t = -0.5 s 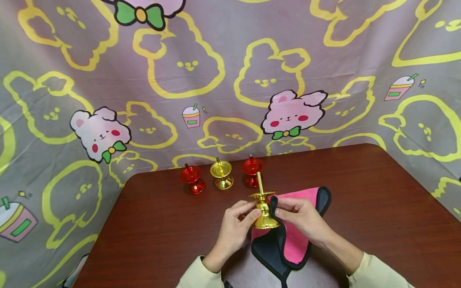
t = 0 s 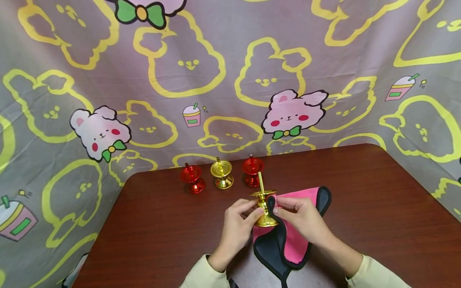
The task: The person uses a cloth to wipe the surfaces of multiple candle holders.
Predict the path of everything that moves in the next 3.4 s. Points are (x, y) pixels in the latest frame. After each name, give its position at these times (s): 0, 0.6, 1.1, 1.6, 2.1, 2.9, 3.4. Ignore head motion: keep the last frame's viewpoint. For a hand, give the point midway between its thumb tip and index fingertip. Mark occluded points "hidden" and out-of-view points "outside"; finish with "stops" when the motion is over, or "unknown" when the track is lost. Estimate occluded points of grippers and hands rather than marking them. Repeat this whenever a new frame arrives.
gold candle holder: (264, 206) (264, 207) (270, 202) (278, 195) (281, 185) (292, 169) hidden
pink and black cloth: (290, 232) (288, 233) (292, 228) (299, 225) (344, 205) (348, 198) hidden
left hand: (263, 206) (265, 209) (271, 205) (278, 198) (281, 189) (292, 173) unknown
right hand: (271, 206) (272, 207) (281, 201) (308, 194) (358, 174) (356, 177) unknown

